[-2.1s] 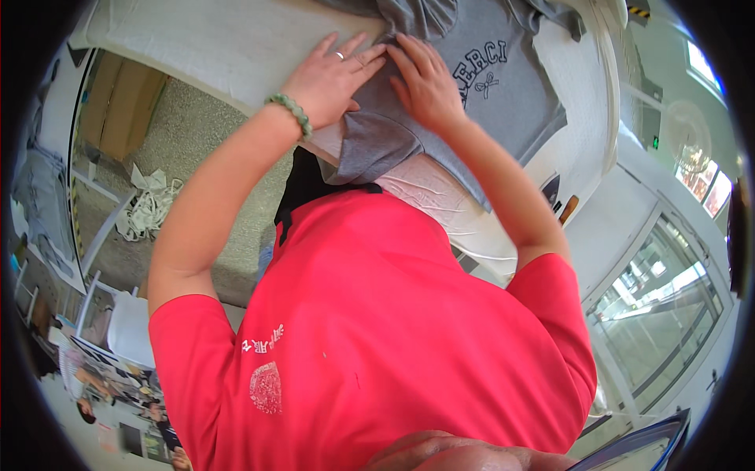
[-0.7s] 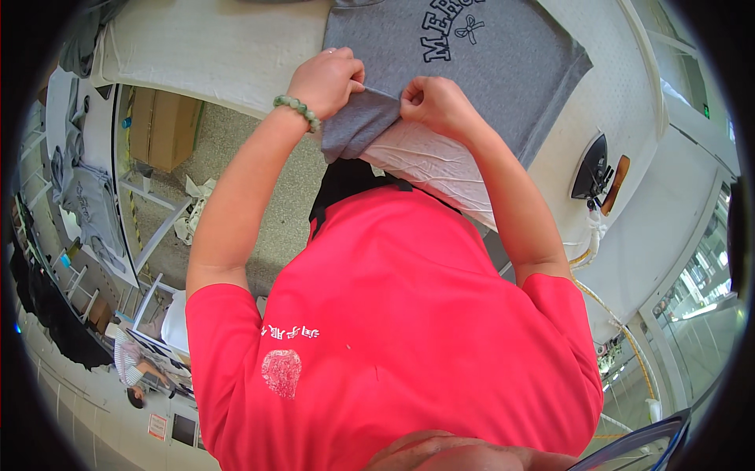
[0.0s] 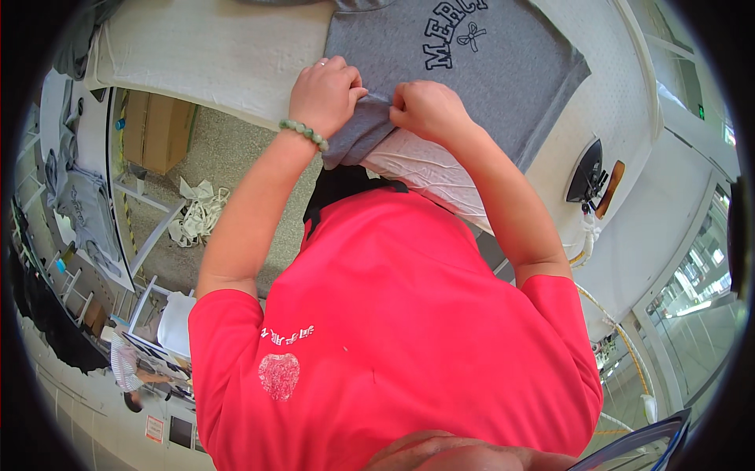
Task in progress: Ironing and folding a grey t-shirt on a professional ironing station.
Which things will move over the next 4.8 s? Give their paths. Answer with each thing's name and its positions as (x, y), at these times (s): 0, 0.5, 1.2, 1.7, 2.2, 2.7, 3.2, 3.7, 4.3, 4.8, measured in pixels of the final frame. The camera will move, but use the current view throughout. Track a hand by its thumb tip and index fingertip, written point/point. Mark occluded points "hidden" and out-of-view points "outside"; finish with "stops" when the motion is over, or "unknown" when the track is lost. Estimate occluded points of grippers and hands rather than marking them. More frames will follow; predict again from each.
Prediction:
grey MERCI hooded shirt: (470, 45) (467, 46) (461, 50) (468, 43) (466, 54) (468, 48) (461, 60) (464, 45) stops
left hand: (362, 90)/(352, 87) (336, 154)/(325, 152) (320, 79)/(300, 77) outside outside outside outside outside outside outside
right hand: (399, 110)/(401, 108) (334, 72)/(333, 23) (464, 135)/(479, 108) (494, 76)/(491, 67) outside outside outside outside outside (568, 92)/(595, 79)

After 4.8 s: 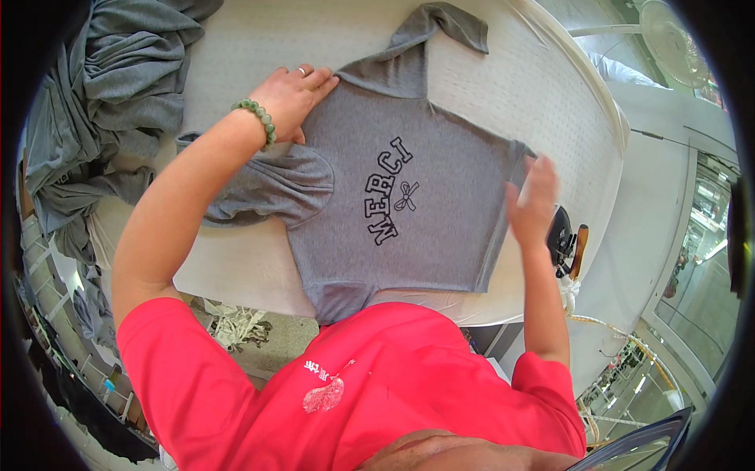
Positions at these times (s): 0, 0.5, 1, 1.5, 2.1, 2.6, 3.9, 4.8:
grey MERCI hooded shirt: (401, 195) (404, 196) (404, 199) (391, 201) (414, 168) (408, 192) (391, 216) (415, 232)
black steam iron with wooden handle: (564, 244) (558, 239) (375, 112) (317, 129) (344, 247) (306, 265) (547, 271) (535, 255)
left hand: (294, 135)/(332, 78) (292, 130)/(332, 76) (298, 131)/(322, 98) (284, 223)/(280, 219) (333, 303)/(327, 304) (337, 312)/(339, 315) (433, 245)/(437, 230) (461, 297)/(473, 282)
right hand: (514, 185)/(538, 162) (565, 235)/(571, 239) (382, 101)/(404, 95) (323, 127)/(347, 111) (364, 244)/(377, 212) (316, 253)/(324, 230) (494, 251)/(498, 231) (541, 254)/(547, 246)

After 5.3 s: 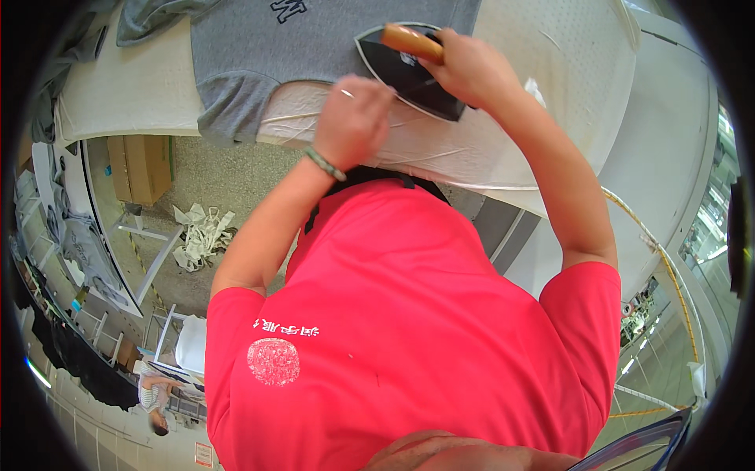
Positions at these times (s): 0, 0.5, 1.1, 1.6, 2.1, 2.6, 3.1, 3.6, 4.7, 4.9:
grey MERCI hooded shirt: (330, 14) (321, 16) outside outside outside outside outside outside outside outside
black steam iron with wooden handle: (413, 67) (402, 100) (460, 109) (433, 91) outside outside outside outside outside outside
left hand: (383, 110)/(390, 90) (310, 98)/(314, 81) (343, 70)/(354, 48) outside outside outside outside outside outside outside
right hand: (430, 60)/(440, 43) (409, 101)/(425, 86) (456, 120)/(481, 101) (435, 105)/(453, 81) outside outside outside (541, 9)/outside (543, 2)/outside outside

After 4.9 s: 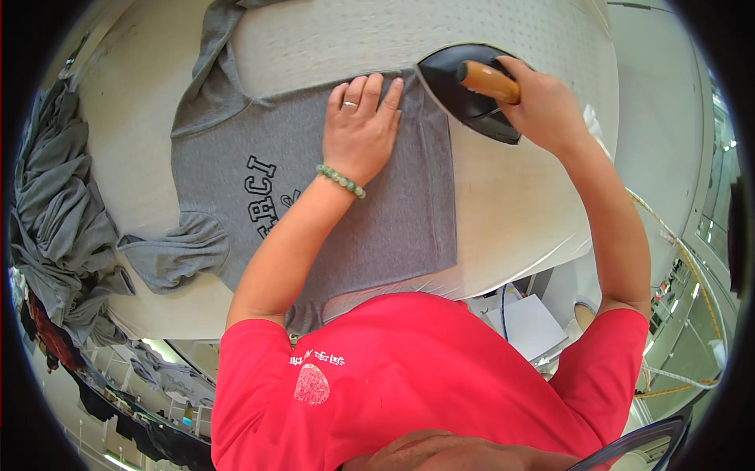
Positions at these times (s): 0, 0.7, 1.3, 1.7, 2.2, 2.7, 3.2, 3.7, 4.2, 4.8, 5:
grey MERCI hooded shirt: (295, 188) (295, 188) (295, 188) (295, 188) (305, 207) (278, 190) stops
black steam iron with wooden handle: (474, 89) (302, 98) (492, 210) (483, 226) (431, 165) (453, 119) (474, 228) (504, 210) (426, 185) (520, 127) (532, 131)
left hand: (393, 112)/(396, 84) (283, 155)/(252, 127) (430, 167)/(431, 122) (440, 116)/(436, 72) (423, 70)/(406, 61) (367, 129)/(382, 94) (392, 143)/(391, 101) (443, 265)/(459, 240) (388, 289)/(387, 278) (429, 193)/(427, 179) (424, 129)/(416, 117)
right hand: (498, 89)/(500, 64) (314, 93)/(329, 81) (501, 217)/(515, 201) (493, 250)/(510, 225) (453, 188)/(460, 160) (473, 103)/(494, 112) (502, 249)/(501, 211) (520, 220)/(529, 202) (448, 199)/(456, 178) (532, 121)/(537, 107) (450, 133)/(451, 121)

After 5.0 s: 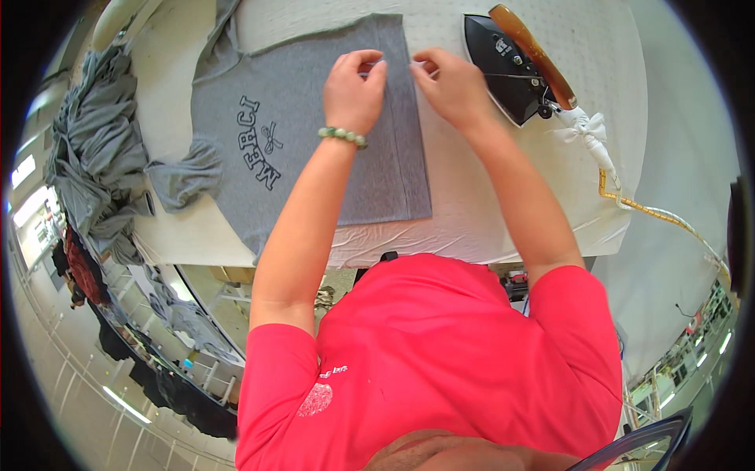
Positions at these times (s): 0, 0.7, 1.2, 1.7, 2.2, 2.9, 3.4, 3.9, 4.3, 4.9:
grey MERCI hooded shirt: (280, 139) (270, 147) (263, 150) (257, 151) (253, 152) (253, 150) (259, 152) (261, 151) (253, 146) (242, 147)
left hand: (382, 66)/(378, 58) (351, 50)/(350, 58) (315, 62)/(314, 63) (323, 84)/(311, 70) (329, 85)/(318, 68) (330, 85)/(319, 68) (338, 86)/(324, 65) (340, 80)/(329, 71) (334, 84)/(337, 81) (319, 93)/(324, 87)
right hand: (414, 72)/(418, 62) (373, 77)/(370, 66) (351, 80)/(340, 50) (345, 87)/(335, 68) (348, 88)/(346, 79) (351, 86)/(349, 77) (353, 90)/(352, 81) (357, 86)/(355, 78) (356, 84)/(352, 75) (351, 92)/(347, 83)

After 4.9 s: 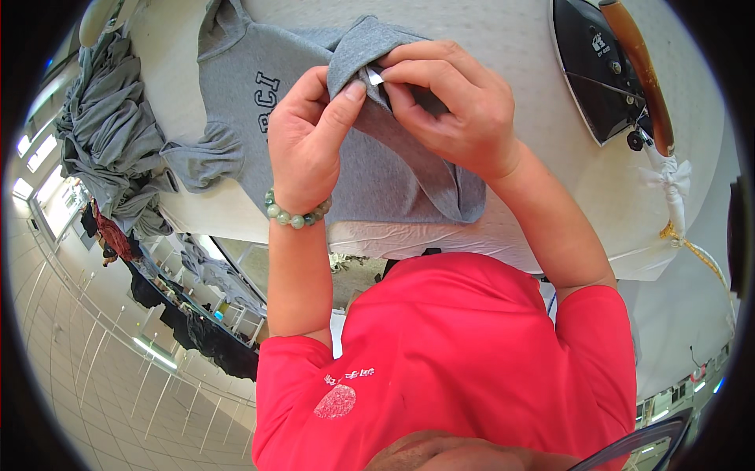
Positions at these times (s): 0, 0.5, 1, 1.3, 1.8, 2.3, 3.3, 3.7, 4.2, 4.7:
grey MERCI hooded shirt: (267, 124) (274, 121) (295, 121) (299, 121) (298, 121) (301, 122) (340, 137) (329, 123) (304, 119) (313, 117)
left hand: (354, 85)/(361, 73) (361, 80)/(366, 73) (372, 70)/(382, 68) (358, 64)/(374, 47) (368, 64)/(374, 69) (365, 56)/(383, 58) outside outside (450, 42)/(448, 1) (492, 63)/(471, 7)
right hand: (400, 81)/(395, 73) (396, 82)/(386, 71) (398, 79)/(391, 66) (394, 76)/(392, 65) (400, 77)/(395, 64) (399, 68)/(396, 52) (450, 228)/(462, 219) (468, 206)/(480, 190) outside (477, 196)/(490, 176)

